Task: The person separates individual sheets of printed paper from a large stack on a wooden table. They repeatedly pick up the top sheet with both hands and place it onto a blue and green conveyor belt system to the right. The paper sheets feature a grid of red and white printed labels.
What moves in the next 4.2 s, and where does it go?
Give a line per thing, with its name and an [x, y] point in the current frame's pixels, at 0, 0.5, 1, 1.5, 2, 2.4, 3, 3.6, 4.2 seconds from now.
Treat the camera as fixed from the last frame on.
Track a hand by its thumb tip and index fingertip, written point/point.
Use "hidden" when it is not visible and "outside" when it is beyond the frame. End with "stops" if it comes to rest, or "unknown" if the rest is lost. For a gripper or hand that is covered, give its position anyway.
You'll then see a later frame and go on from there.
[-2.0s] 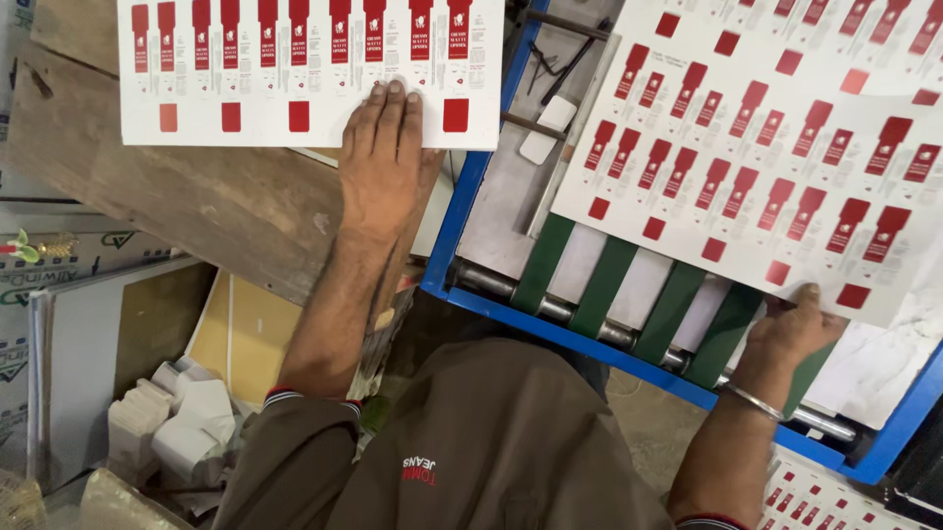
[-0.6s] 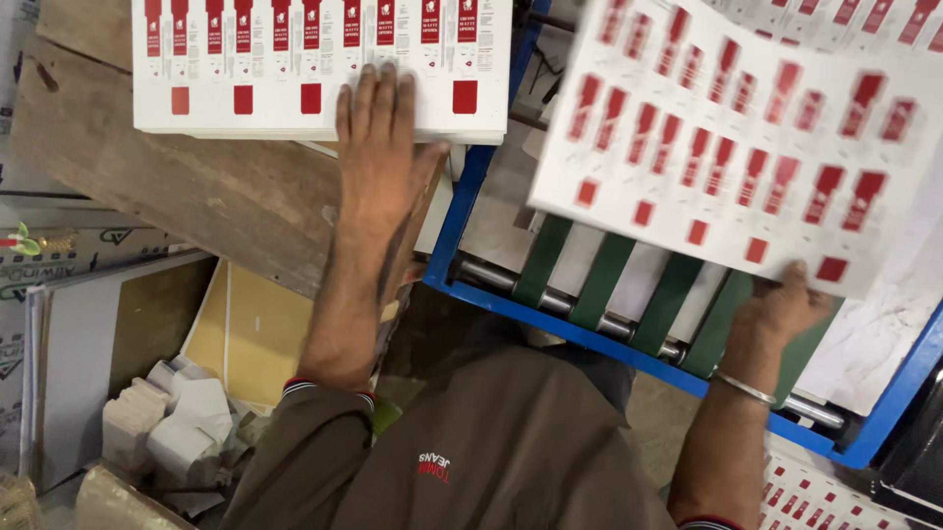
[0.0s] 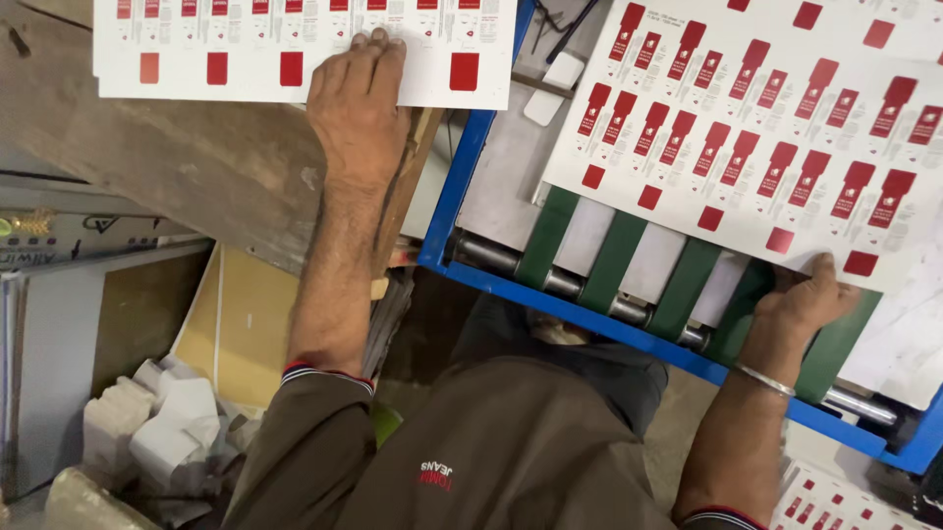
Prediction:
red and white printed sheet: [759, 140] [721, 249] [721, 249] [721, 249] [721, 249] hidden hidden hidden hidden
red and white printed sheet: [302, 41] [280, 67] [491, 193] [745, 225] [697, 245] [645, 238] stops
red and white printed sheet: hidden hidden [205, 74] [275, 61] [279, 63] [280, 73] [501, 126] [758, 165] [759, 137]
red and white printed sheet: hidden hidden hidden hidden hidden hidden [173, 85] [282, 75] [277, 74]
left hand: [393, 73]/[396, 45] [377, 81]/[376, 41] [561, 230]/[568, 165] [404, 85]/[389, 40] [388, 90]/[389, 60] [395, 102]/[376, 53] [539, 247]/[531, 163] [395, 83]/[388, 50] [387, 106]/[382, 82]
right hand: [827, 255]/[845, 232] [788, 251]/[785, 242] [667, 209]/[698, 168] [843, 288]/[861, 288] [823, 273]/[831, 250] [771, 268]/[760, 254] [643, 211]/[666, 173] [831, 278]/[854, 277] [818, 260]/[821, 241]

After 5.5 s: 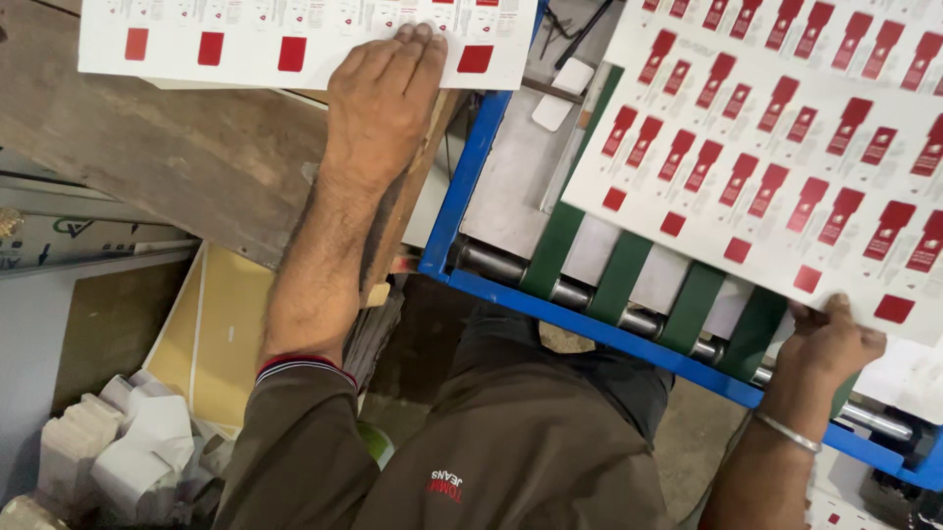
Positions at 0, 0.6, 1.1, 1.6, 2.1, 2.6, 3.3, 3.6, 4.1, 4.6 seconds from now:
red and white printed sheet: [774, 174] [763, 155] [795, 37] [795, 37] [795, 37] [795, 37] hidden hidden hidden hidden
red and white printed sheet: [302, 35] [308, 43] [472, 72] [764, 106] [769, 183] [763, 154] [808, 42] stops
red and white printed sheet: hidden hidden [134, 35] [134, 35] [310, 41] [312, 40] [529, 83] [758, 112] [762, 194] [764, 158]
red and white printed sheet: hidden hidden hidden hidden hidden hidden [185, 40] [185, 40] [292, 39] [306, 38]
left hand: [427, 67]/[437, 34] [427, 62]/[424, 22] [540, 167]/[553, 123] [474, 83]/[436, 6] [426, 56]/[427, 22] [426, 62]/[429, 30] [587, 229]/[587, 146] [505, 77]/outside [427, 48]/[434, 27] [448, 67]/[443, 35]
right hand: [843, 297]/[860, 305] [813, 272]/[815, 253] [608, 235]/[613, 190] [851, 231]/[895, 216] [854, 307]/[879, 303] [837, 275]/[840, 254] [658, 178]/[678, 138] [833, 248]/[867, 227] [805, 309]/[821, 297] [829, 264]/[838, 243]

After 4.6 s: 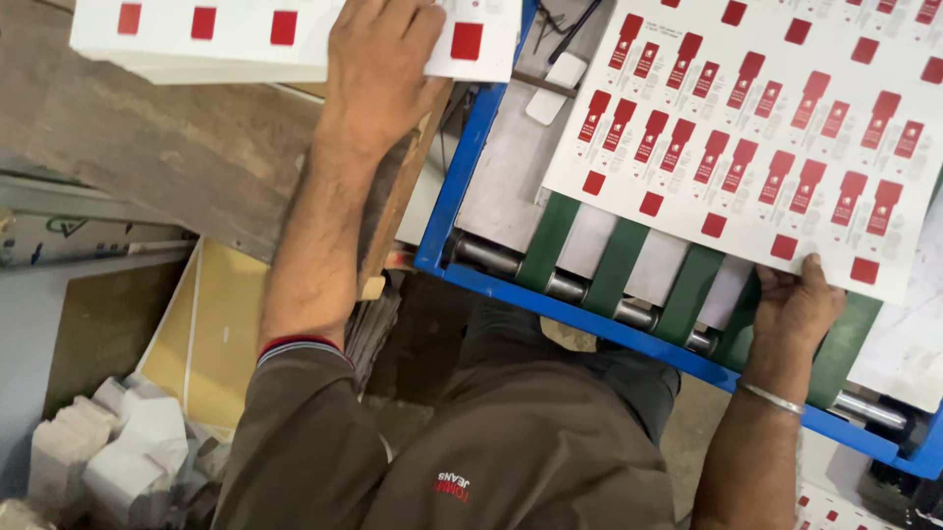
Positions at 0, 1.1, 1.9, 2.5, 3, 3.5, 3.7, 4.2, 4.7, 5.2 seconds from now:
red and white printed sheet: [751, 150] [920, 128] [920, 128] hidden hidden hidden hidden hidden hidden hidden
red and white printed sheet: [295, 29] [663, 84] [750, 161] [821, 26] [821, 26] [821, 26] [821, 26] [821, 26] hidden hidden
red and white printed sheet: hidden [238, 11] [300, 22] [298, 21] [533, 108] [774, 168] [747, 195] [747, 154] [802, 31] [802, 31]
red and white printed sheet: hidden hidden hidden hidden [195, 14] [302, 26] [312, 27] [305, 35] [437, 66] [746, 127]
left hand: [437, 60]/[432, 27] [522, 133]/[492, 30] [438, 74]/[427, 24] [377, 44]/outside [563, 214]/[560, 130] [415, 52]/[423, 17] [422, 77]/[425, 38] [415, 92]/[418, 33] [524, 158]/[544, 113] [493, 129]/[471, 35]
right hand: [818, 254]/[827, 233] [769, 190]/[805, 167] [835, 286]/[863, 263] [757, 257]/[754, 246] [673, 201]/[706, 169] [863, 297]/[882, 301] [825, 314]/[847, 303] [822, 274]/[820, 258] [615, 244]/[615, 185] [818, 234]/[863, 216]

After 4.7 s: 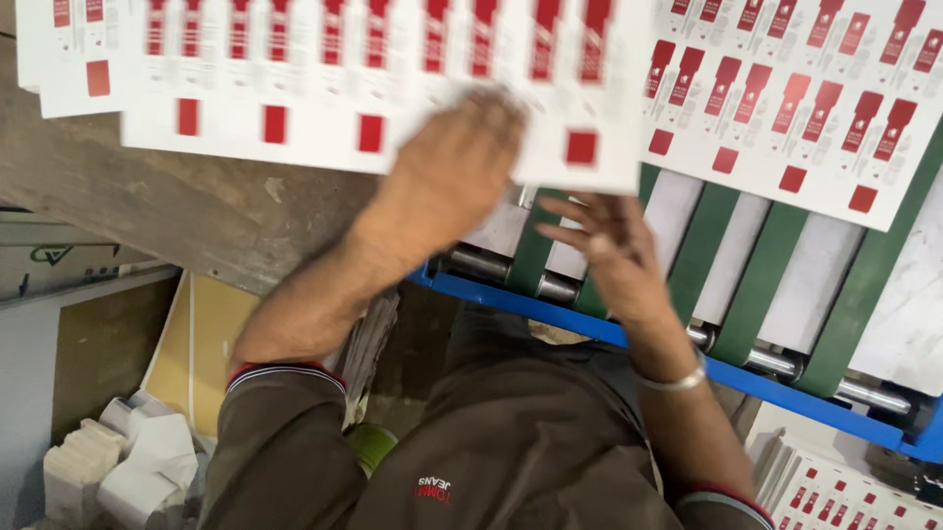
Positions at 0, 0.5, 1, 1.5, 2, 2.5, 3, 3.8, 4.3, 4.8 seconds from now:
red and white printed sheet: [390, 74] [727, 103] [718, 171] [730, 132] [772, 102] [772, 102] [772, 102] hidden hidden hidden
red and white printed sheet: [81, 52] [81, 52] [264, 54] [265, 55] [437, 84] [660, 100] [708, 171] [695, 97] [695, 97] hidden
red and white printed sheet: hidden hidden hidden hidden hidden hidden [254, 63] [381, 84] [468, 98] [732, 110]
left hand: [497, 157]/[512, 110] [461, 130]/[427, 35] [390, 68]/[381, 22] [387, 73]/[385, 21] [529, 159]/[546, 113] unknown
right hand: [595, 240]/[592, 178] [808, 208]/[854, 186] [816, 280]/[841, 271] [829, 238]/[830, 218] [630, 226]/[635, 172] [839, 199]/[856, 165] [833, 294]/[852, 289] [793, 250]/[783, 237] [621, 180]/[634, 121] [873, 223]/[880, 211]

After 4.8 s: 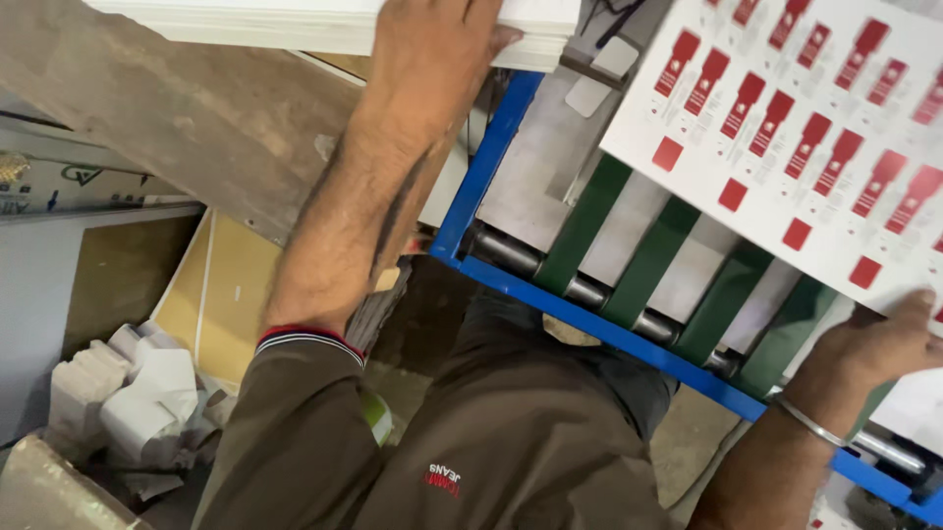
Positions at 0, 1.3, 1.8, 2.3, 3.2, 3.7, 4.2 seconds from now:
red and white printed sheet: [324, 6] [305, 7] [577, 90] [812, 157] [865, 143] [865, 143] hidden
red and white printed sheet: hidden hidden [212, 12] [212, 12] [424, 64] [523, 89] [823, 133]
left hand: [511, 39]/outside [402, 10]/outside [607, 208]/[612, 130] [500, 33]/outside unknown
right hand: [929, 290]/[939, 280] [846, 284]/[844, 275] [711, 189]/[744, 147] [916, 304]/[931, 294] [834, 277]/[823, 264] [672, 207]/[682, 161] [922, 283]/[940, 275]

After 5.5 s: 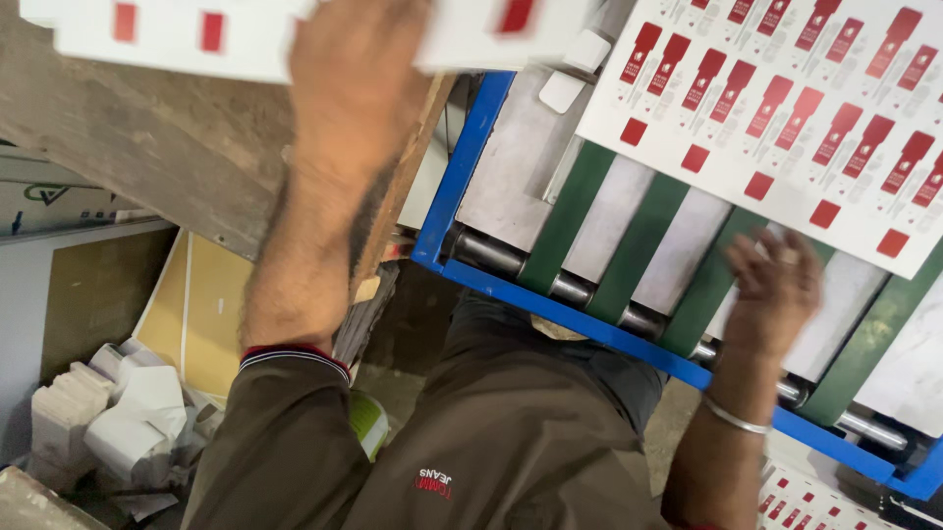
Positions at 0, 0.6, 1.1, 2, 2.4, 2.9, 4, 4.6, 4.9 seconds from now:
red and white printed sheet: [309, 32] [681, 108] [771, 165] [779, 114] [779, 114] hidden hidden hidden hidden
red and white printed sheet: hidden [218, 11] [286, 22] [422, 62] [477, 79] [797, 132] [778, 110] hidden hidden
red and white printed sheet: hidden hidden hidden hidden [118, 5] [118, 5] [243, 12] [674, 98] [797, 154]
left hand: [406, 66]/[426, 14] [534, 133]/[517, 34] [429, 36]/[425, 7] unknown
right hand: [785, 250]/[785, 227] [788, 204]/[839, 172] [868, 295]/[896, 281] [781, 253]/[774, 239] [630, 186]/[651, 131] [895, 262]/[915, 254] [835, 261]/[838, 249] [781, 193]/[822, 161] [878, 285]/[902, 277]

